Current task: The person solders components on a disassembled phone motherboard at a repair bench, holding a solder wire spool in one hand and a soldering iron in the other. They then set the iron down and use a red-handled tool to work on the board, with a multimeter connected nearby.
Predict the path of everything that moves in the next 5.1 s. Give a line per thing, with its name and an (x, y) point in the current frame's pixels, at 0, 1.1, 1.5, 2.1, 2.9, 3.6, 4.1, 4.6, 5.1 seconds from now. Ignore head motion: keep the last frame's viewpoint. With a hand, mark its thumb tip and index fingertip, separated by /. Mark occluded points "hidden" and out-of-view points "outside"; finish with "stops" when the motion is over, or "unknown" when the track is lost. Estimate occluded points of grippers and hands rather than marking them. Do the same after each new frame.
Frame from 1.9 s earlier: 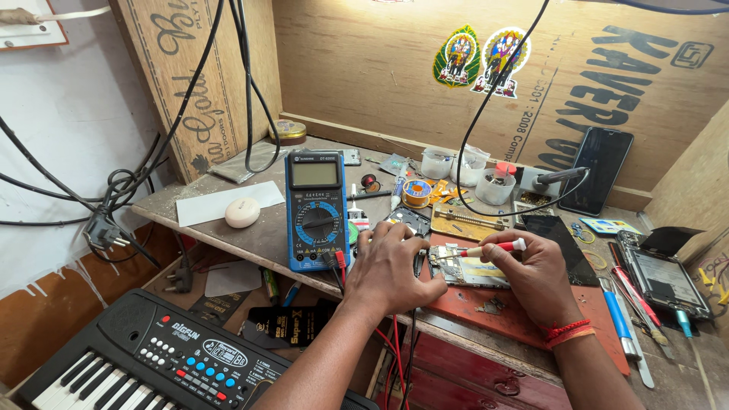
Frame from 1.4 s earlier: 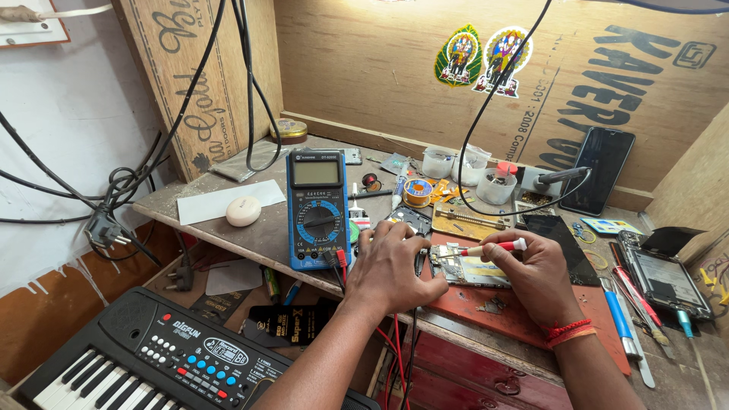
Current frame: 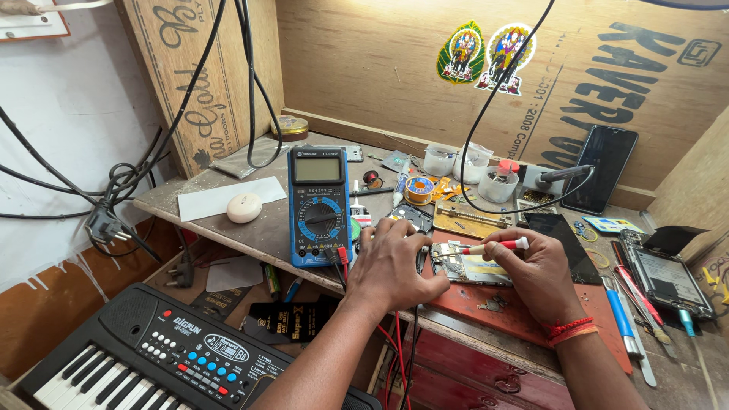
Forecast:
red-handled precision screwdriver: (493, 247) (504, 239) (503, 239) (503, 239) (504, 238) (507, 239) (504, 238) (525, 224) (539, 233)
left hand: (441, 280)/(426, 245) (431, 275)/(432, 255) (431, 275)/(433, 254) (429, 274)/(435, 241) (431, 275)/(433, 258) (427, 272)/(430, 228) (429, 275)/(433, 256) (432, 274)/(432, 258) (426, 271)/(423, 246)
right hand: (491, 246)/(486, 245) (504, 236)/(498, 235) (504, 236)/(499, 234) (505, 235)/(499, 234) (505, 236)/(500, 232) (506, 237)/(501, 232) (503, 238)/(502, 231) (531, 229)/(528, 220) (561, 220)/(540, 218)

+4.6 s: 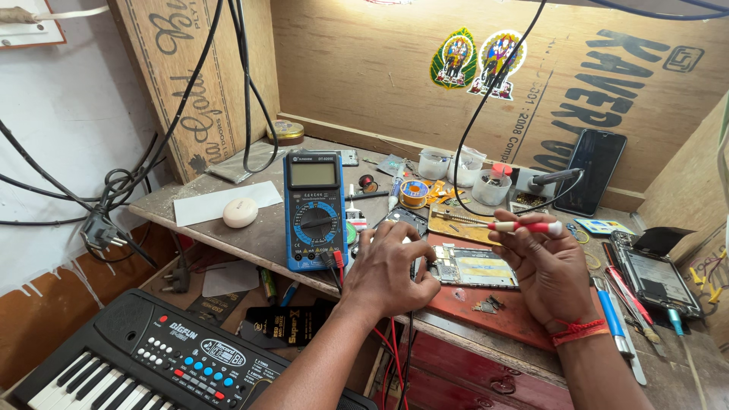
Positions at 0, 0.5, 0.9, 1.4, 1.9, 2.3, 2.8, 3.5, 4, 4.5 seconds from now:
red-handled precision screwdriver: (518, 227) (532, 235) (525, 231) (529, 229) (538, 238) (538, 238) (534, 235) (528, 233) stops
left hand: (427, 277)/(427, 261) (421, 274)/(418, 249) (422, 276)/(420, 240) (426, 279)/(419, 243) (427, 280)/(421, 258) (428, 281)/(422, 260) (427, 279)/(423, 259) (423, 274)/(423, 263) (425, 274)/(421, 266) (425, 273)/(425, 259)
right hand: (524, 231)/(521, 222) (554, 222)/(533, 220) (546, 223)/(526, 220) (553, 218)/(520, 219) (565, 221)/(531, 228) (563, 221)/(530, 230) (560, 221)/(529, 227) (549, 221)/(521, 227) (523, 226)/(506, 231) (524, 226)/(508, 230)

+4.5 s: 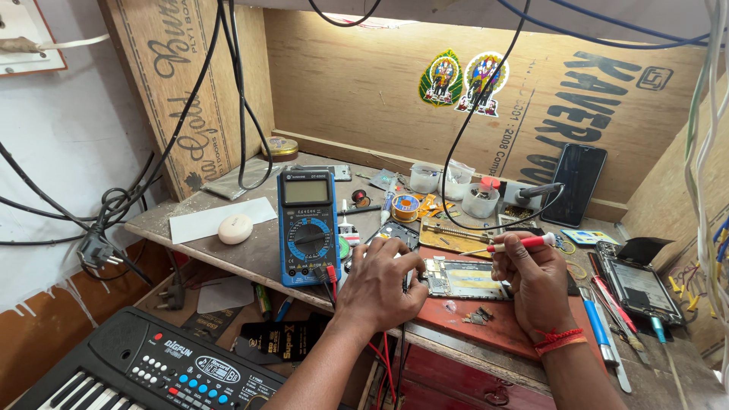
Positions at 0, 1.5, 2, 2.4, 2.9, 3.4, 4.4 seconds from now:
red-handled precision screwdriver: (513, 245) (500, 250) (492, 254) (489, 259) stops
right hand: (513, 238)/(498, 242) (493, 243)/(485, 250) (482, 249)/(476, 255) (483, 251)/(479, 260) (477, 256)/(474, 265) stops

